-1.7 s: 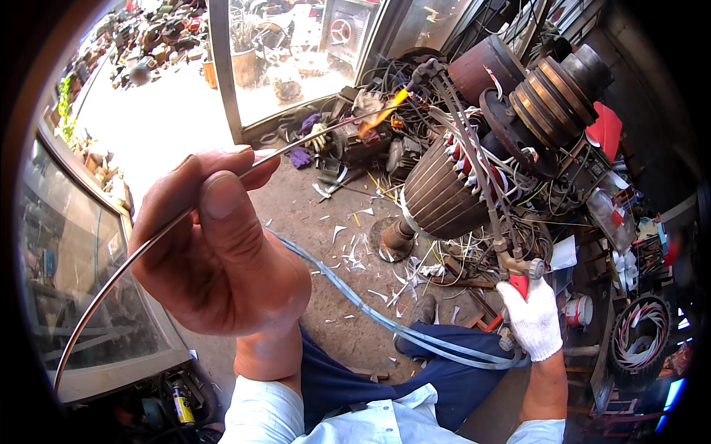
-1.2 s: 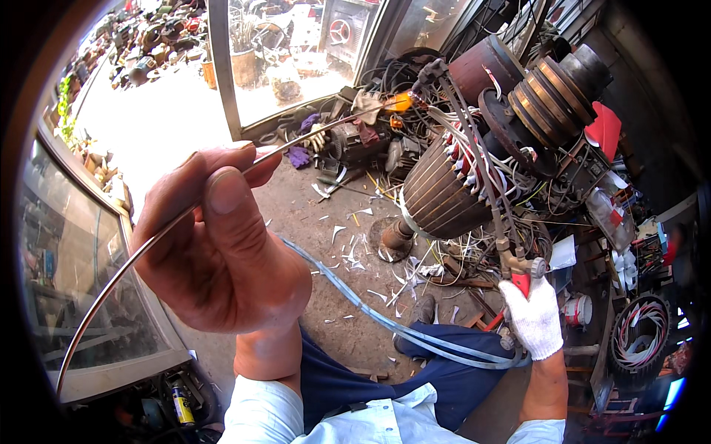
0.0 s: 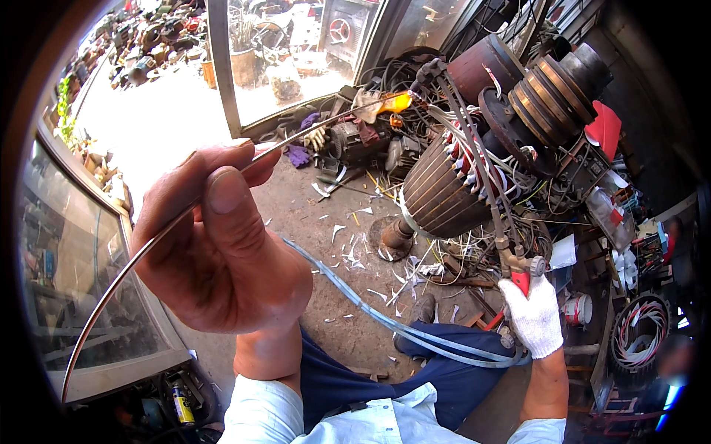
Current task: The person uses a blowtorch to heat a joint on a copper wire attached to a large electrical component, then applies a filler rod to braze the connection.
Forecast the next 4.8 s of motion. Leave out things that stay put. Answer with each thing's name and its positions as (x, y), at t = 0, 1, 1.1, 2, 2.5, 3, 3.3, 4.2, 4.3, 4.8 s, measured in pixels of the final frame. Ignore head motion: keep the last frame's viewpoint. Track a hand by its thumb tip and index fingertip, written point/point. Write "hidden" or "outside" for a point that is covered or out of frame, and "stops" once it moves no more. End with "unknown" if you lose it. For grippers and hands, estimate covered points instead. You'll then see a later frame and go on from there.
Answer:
gas blowtorch with red handle: (503, 226) (505, 230) (506, 230) (503, 230) (505, 231) (502, 227) (503, 228) (503, 228) (501, 229) (486, 233)
left hand: (208, 189)/(191, 150) (213, 193)/(192, 151) (211, 193)/(192, 154) (205, 195)/(188, 155) (207, 194)/(190, 155) (206, 193)/(190, 156) (205, 191)/(194, 157) (203, 198)/(193, 162) (203, 199)/(193, 163) (204, 205)/(196, 167)
right hand: (505, 284)/(513, 268) (508, 287)/(517, 268) (507, 286)/(516, 267) (506, 289)/(513, 270) (508, 289)/(515, 271) (504, 285)/(512, 267) (506, 286)/(513, 269) (503, 287)/(511, 270) (501, 288)/(508, 272) (483, 292)/(490, 271)

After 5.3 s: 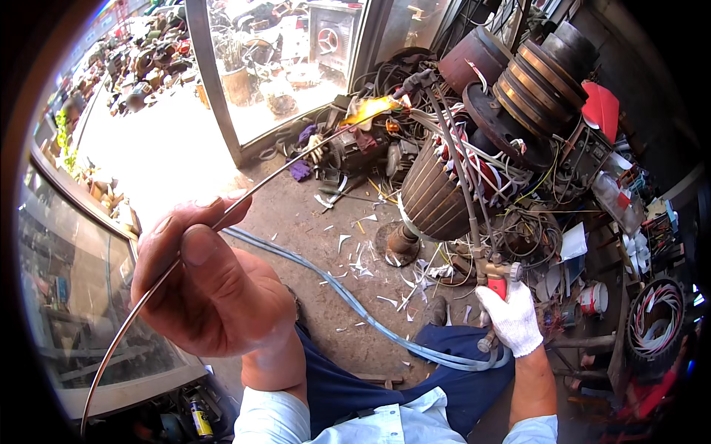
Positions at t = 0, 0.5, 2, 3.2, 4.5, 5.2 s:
gas blowtorch with red handle: (482, 233) (482, 231) (486, 235) (501, 228) (483, 239) (488, 233)
thin copper filler rod: (222, 216) (226, 215) (221, 213) (196, 208) (242, 201) (237, 195)
left hand: (184, 243)/(177, 214) (191, 238)/(181, 211) (187, 234)/(176, 207) (165, 221)/(149, 201) (191, 242)/(193, 206) (176, 244)/(180, 201)
right hand: (482, 294)/(487, 275) (482, 292)/(487, 273) (487, 294)/(493, 276) (503, 287)/(511, 271) (488, 293)/(493, 273) (490, 291)/(495, 271)

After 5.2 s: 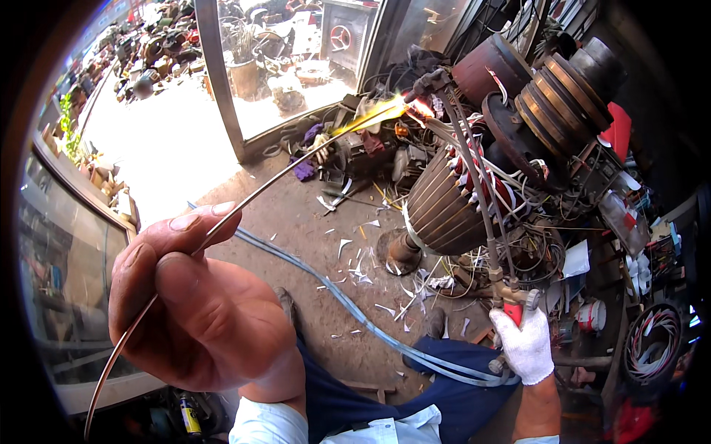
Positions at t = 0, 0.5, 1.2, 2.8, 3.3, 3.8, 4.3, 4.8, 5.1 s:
thin copper filler rod: (218, 226) (208, 227) (203, 231) (259, 214) (272, 200) (275, 200) (279, 212) (273, 201) (277, 195)
left hand: (147, 287)/(150, 234) (148, 263)/(159, 214) (146, 273)/(159, 212) (142, 324)/(128, 290) (155, 315)/(150, 259) (159, 318)/(157, 254) (158, 337)/(139, 315) (163, 330)/(141, 286) (160, 315)/(158, 258)
right hand: (495, 316)/(501, 295) (499, 315)/(506, 294) (501, 314)/(507, 298) (491, 323)/(496, 308) stops

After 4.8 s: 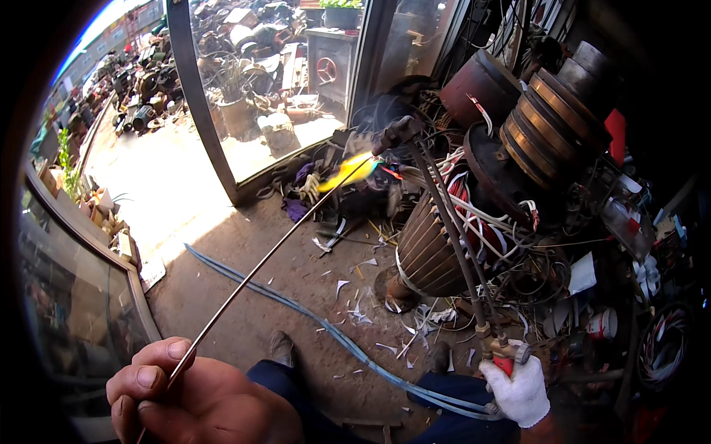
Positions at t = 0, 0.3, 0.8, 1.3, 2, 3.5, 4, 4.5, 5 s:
gas blowtorch with red handle: (480, 310) (481, 310) (486, 311) (489, 310) (484, 307) (499, 286) (500, 285) (484, 282) (452, 285)
thin copper filler rod: (220, 311) (223, 305) (226, 310) (221, 317) (176, 337) (447, 406) (447, 404) (395, 304) (239, 279)
left hand: (147, 421)/(124, 394) (144, 408)/(131, 376) (148, 411)/(133, 379) (151, 412)/(133, 380) (151, 360)/(140, 326) (456, 423)/(467, 410) (456, 419)/(467, 407) (388, 314)/(398, 296) (262, 273)/(268, 252)
right hand: (485, 366)/(490, 355) (486, 366)/(492, 354) (489, 367)/(494, 351) (487, 366)/(493, 358) (482, 365)/(488, 350) (473, 352)/(477, 347) (473, 351)/(480, 345) (468, 345)/(464, 337) (445, 355)/(443, 342)

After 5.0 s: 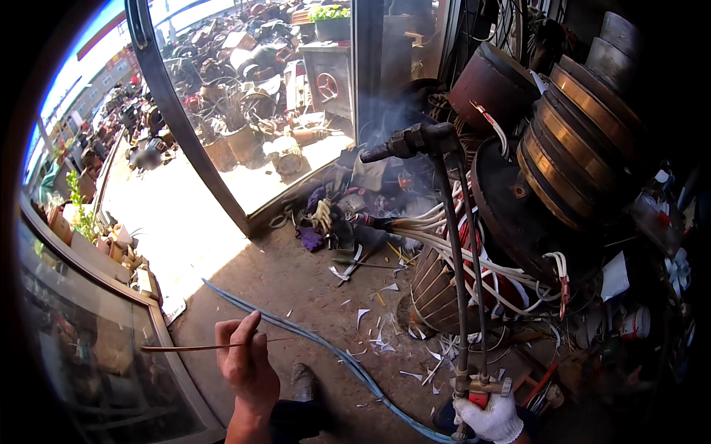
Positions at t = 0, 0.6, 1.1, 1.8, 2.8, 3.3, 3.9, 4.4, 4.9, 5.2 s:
gas blowtorch with red handle: (468, 327) (483, 350) (501, 352) (505, 354) stops
thin copper filler rod: (228, 346) (189, 390) (154, 417) (144, 374) (149, 369) (150, 366) (153, 362) (153, 365) (154, 361) (154, 357)
right hand: (458, 403)/(454, 392) (474, 409)/(478, 400) (491, 414)/(500, 396) (492, 420)/(504, 400) (494, 419)/(499, 411) (494, 419)/(502, 406) (494, 418)/(503, 402) (494, 417)/(506, 394) stops

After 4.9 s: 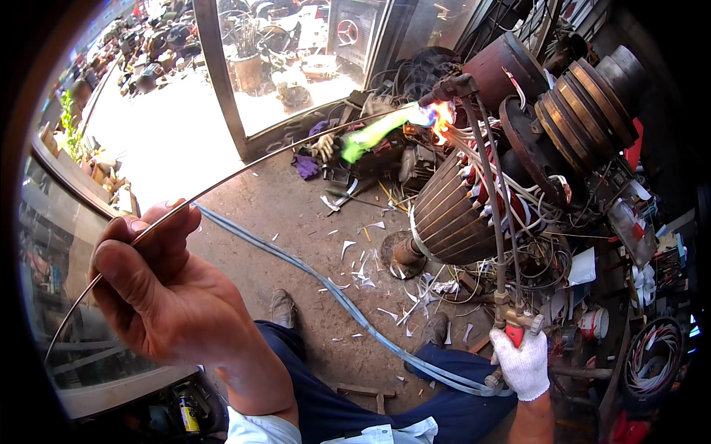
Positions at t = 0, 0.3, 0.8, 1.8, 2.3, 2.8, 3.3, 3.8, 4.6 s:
thin copper filler rod: (199, 196) (199, 194) (200, 192) (206, 190) (211, 195) (217, 194) (220, 194) (232, 188) (241, 187)
left hand: (106, 268)/(111, 217) (109, 263)/(112, 215) (111, 259)/(117, 209) (122, 250)/(127, 204) (124, 259)/(124, 216) (131, 265)/(120, 219) (132, 261)/(122, 215) (142, 251)/(138, 208) (153, 248)/(146, 202)
right hand: (493, 337)/(502, 318) (494, 335)/(501, 318) (494, 336)/(500, 326) (496, 336)/(501, 324) (493, 339)/(499, 327) (492, 338)/(496, 331) (491, 339)/(496, 332) (493, 339)/(497, 331) (491, 341)/(496, 337)

